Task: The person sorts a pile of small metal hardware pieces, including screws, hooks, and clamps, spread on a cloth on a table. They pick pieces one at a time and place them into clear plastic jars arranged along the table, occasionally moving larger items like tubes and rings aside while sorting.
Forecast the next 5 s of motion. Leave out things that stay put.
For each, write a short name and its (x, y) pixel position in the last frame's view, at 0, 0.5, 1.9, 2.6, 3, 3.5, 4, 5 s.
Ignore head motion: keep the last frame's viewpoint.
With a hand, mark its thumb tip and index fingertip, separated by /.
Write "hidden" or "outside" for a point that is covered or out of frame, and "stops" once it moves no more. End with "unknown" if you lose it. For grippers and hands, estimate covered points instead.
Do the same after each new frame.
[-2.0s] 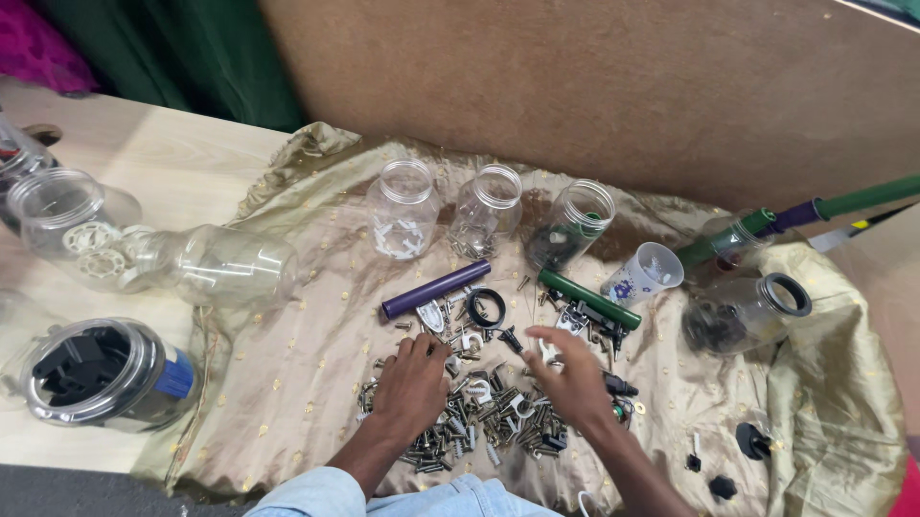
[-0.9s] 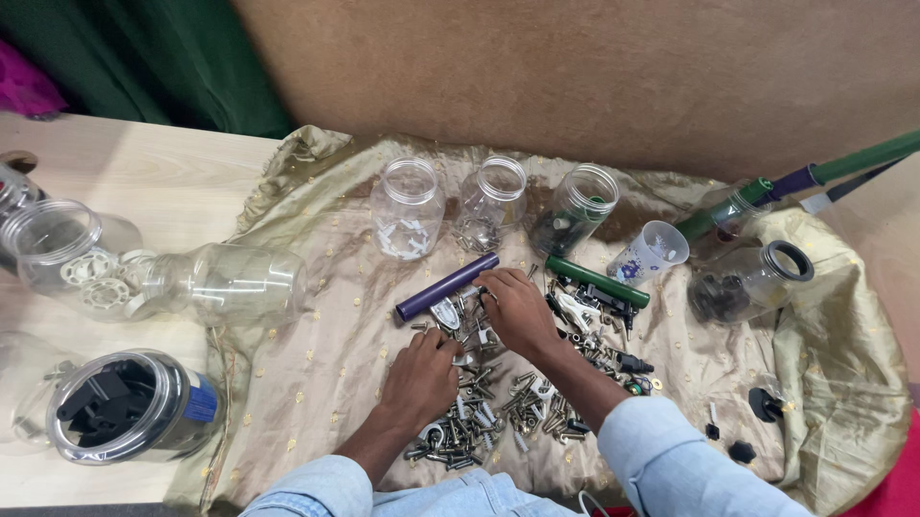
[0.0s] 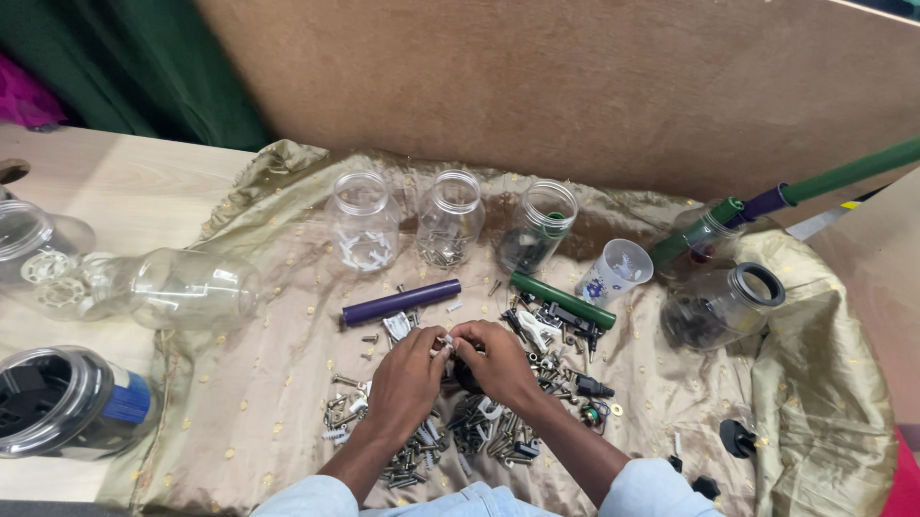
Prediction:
white wall plug: (444, 342) (431, 274) hidden hidden hidden hidden hidden hidden
left hand: (446, 353)/(440, 328) (429, 281)/(422, 274) (385, 362)/(385, 334) (414, 384)/(405, 362) (418, 383)/(409, 365) (429, 404)/(427, 365) (431, 392)/(427, 374) (432, 385)/(423, 370)
right hand: (456, 344)/(453, 337) (478, 347)/(477, 334) (433, 371)/(419, 349) (450, 374)/(453, 364) (458, 385)/(459, 375) (450, 384)/(468, 389) (452, 403)/(443, 382) (467, 347)/(468, 349)

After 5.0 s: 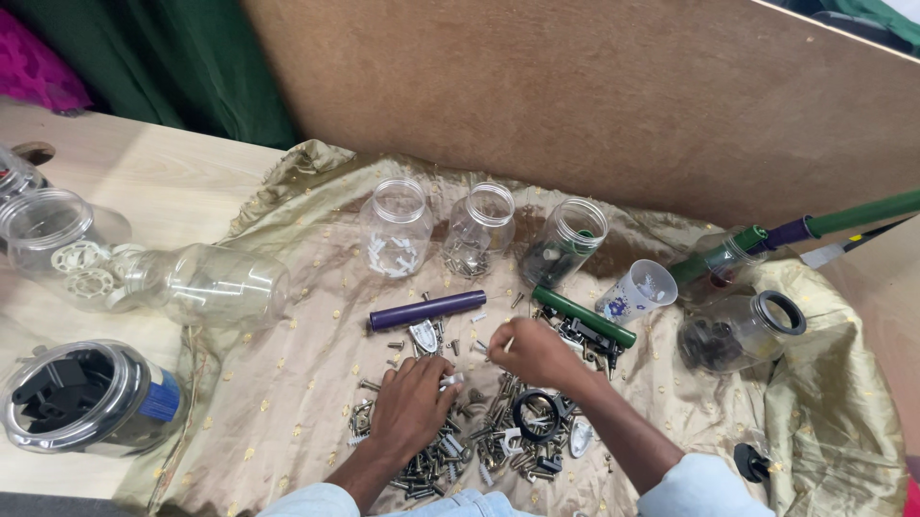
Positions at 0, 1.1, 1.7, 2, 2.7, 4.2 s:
short purple tube: (427, 309) (427, 309) (430, 306) (431, 302) (543, 325) (566, 219)
black plastic ring: (538, 414) (538, 414) (531, 386) stops
left hand: (456, 390)/(446, 374) (454, 393)/(449, 360) (426, 337)/(403, 301) (397, 319)/(389, 302) (507, 355)/(496, 339) (439, 395)/(442, 364)
right hand: (493, 353)/(493, 356) (533, 357)/(543, 340) (532, 416)/(534, 387) (535, 416)/(538, 386) (559, 311)/(559, 290) (532, 313)/(541, 282)

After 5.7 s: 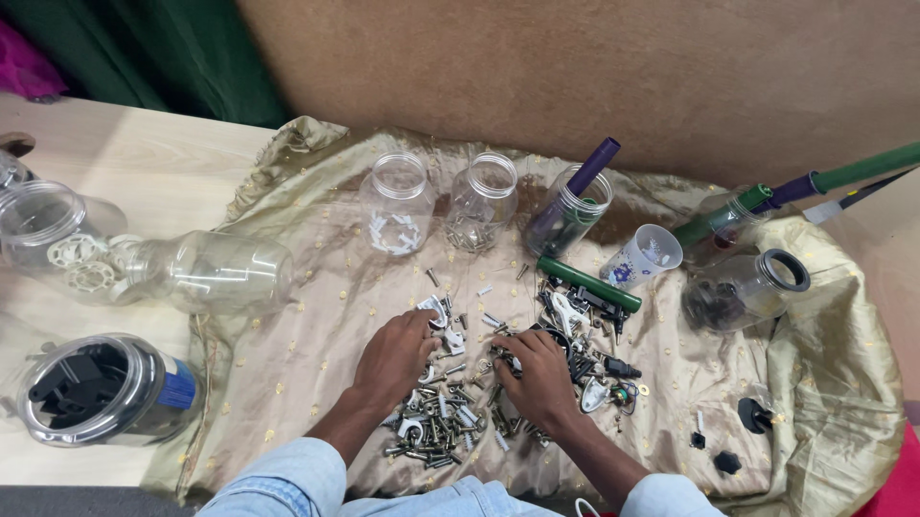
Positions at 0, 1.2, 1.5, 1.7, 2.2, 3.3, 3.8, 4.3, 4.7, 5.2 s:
black plastic ring: (546, 340) (546, 340) (546, 340) (546, 340) (551, 346) (527, 334) stops
small metal screw: hidden hidden hidden hidden hidden hidden hidden (526, 344) (474, 334) (522, 160)
left hand: (436, 344)/(434, 318) (426, 361)/(428, 338) (426, 361)/(426, 338) (427, 363)/(427, 339) (453, 357)/(453, 346) (453, 356)/(457, 343) (443, 355)/(450, 345) (441, 341)/(447, 332) (468, 330)/(464, 316) (474, 367)/(465, 331)
right hand: (500, 363)/(497, 340) (407, 158)/(404, 147) (417, 169)/(411, 155) (460, 243)/(451, 228) (539, 360)/(535, 330) (512, 345)/(514, 318) (513, 326)/(521, 303) (520, 346)/(515, 331) (476, 349)/(475, 326) (528, 159)/(523, 151)

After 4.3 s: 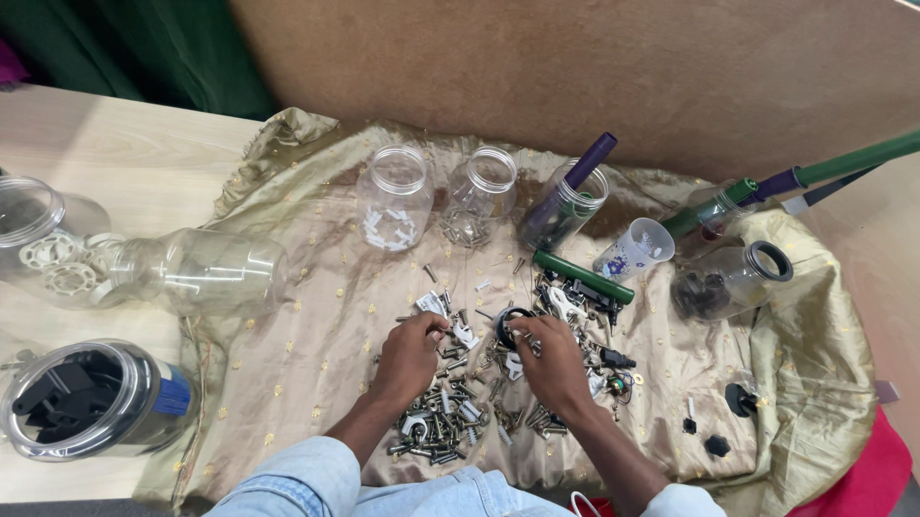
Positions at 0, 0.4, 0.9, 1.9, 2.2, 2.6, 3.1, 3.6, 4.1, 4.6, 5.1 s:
black plastic ring: (515, 327) (515, 327) (515, 327) (515, 327) (515, 327) (514, 321) (524, 310) stops
small metal screw: (523, 336) (474, 327) (520, 156) hidden hidden hidden hidden hidden hidden hidden hidden
white plastic pipe clamp: hidden hidden (510, 360) (510, 360) (510, 360) (507, 348) (514, 346) (535, 338) (543, 325) (546, 332) (546, 332)
left hand: (439, 335)/(445, 326) (466, 324)/(460, 310) (472, 360)/(463, 325) (455, 355)/(459, 323) (456, 353)/(459, 323) (455, 353)/(458, 325) (449, 350)/(457, 323) (452, 345)/(456, 322) (459, 343)/(457, 319) (465, 343)/(461, 319) (456, 345)/(454, 320)
right hand: (518, 338)/(512, 324) (476, 343)/(474, 320) (526, 155)/(521, 147) (510, 320)/(504, 300) (510, 371)/(497, 332) (501, 360)/(496, 335) (509, 350)/(503, 335) (533, 334)/(520, 323) (553, 315)/(546, 301) (618, 327)/(598, 312) (561, 367)/(559, 350)

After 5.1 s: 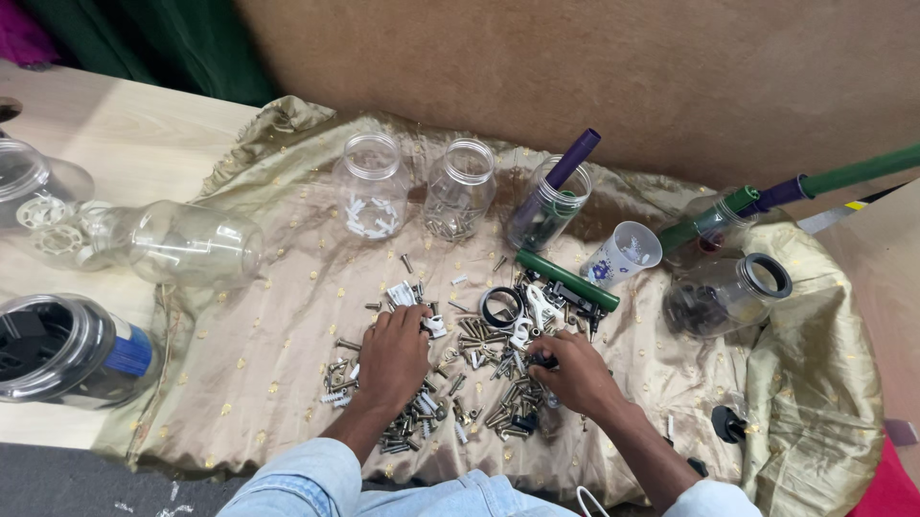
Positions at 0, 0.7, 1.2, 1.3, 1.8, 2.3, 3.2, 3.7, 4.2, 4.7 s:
small black plastic bar: (542, 360) (588, 183) hidden hidden hidden hidden hidden hidden hidden hidden
left hand: (424, 338)/(425, 313) (423, 345)/(425, 319) (423, 346)/(426, 318) (423, 345)/(426, 318) (423, 343)/(425, 319) (421, 338)/(422, 319) (358, 307)/(362, 291) (342, 324)/(350, 298) (343, 328)/(354, 302) (346, 329)/(355, 305)
right hand: (530, 372)/(532, 354) (612, 168)/(614, 161) (557, 180)/(560, 179) (564, 178)/(562, 177) (502, 319)/(500, 305) (463, 341)/(461, 323) (500, 346)/(493, 339) (440, 373)/(439, 352) (450, 355)/(453, 341) (446, 359)/(452, 352)

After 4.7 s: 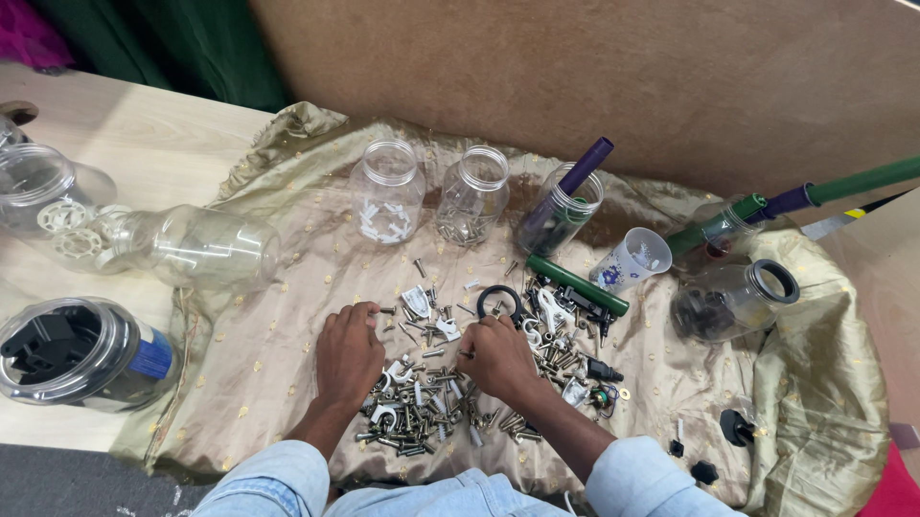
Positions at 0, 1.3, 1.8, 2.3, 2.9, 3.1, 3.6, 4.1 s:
white wall plug: (471, 283) (471, 283) (471, 283) (445, 293) (412, 306) (400, 311) (416, 295) hidden
left hand: (365, 333)/(374, 309) (392, 339)/(393, 320) (369, 347)/(375, 321) (348, 344)/(365, 321) (362, 332)/(370, 315) (387, 323)/(387, 303) (421, 297)/(420, 287) (394, 167)/(391, 157)
right hand: (464, 363)/(470, 356) (651, 253)/(652, 247) (507, 363)/(502, 356) (448, 325)/(440, 314) (451, 298)/(451, 291) (415, 323)/(411, 317) (443, 320)/(445, 306) (456, 349)/(452, 324)

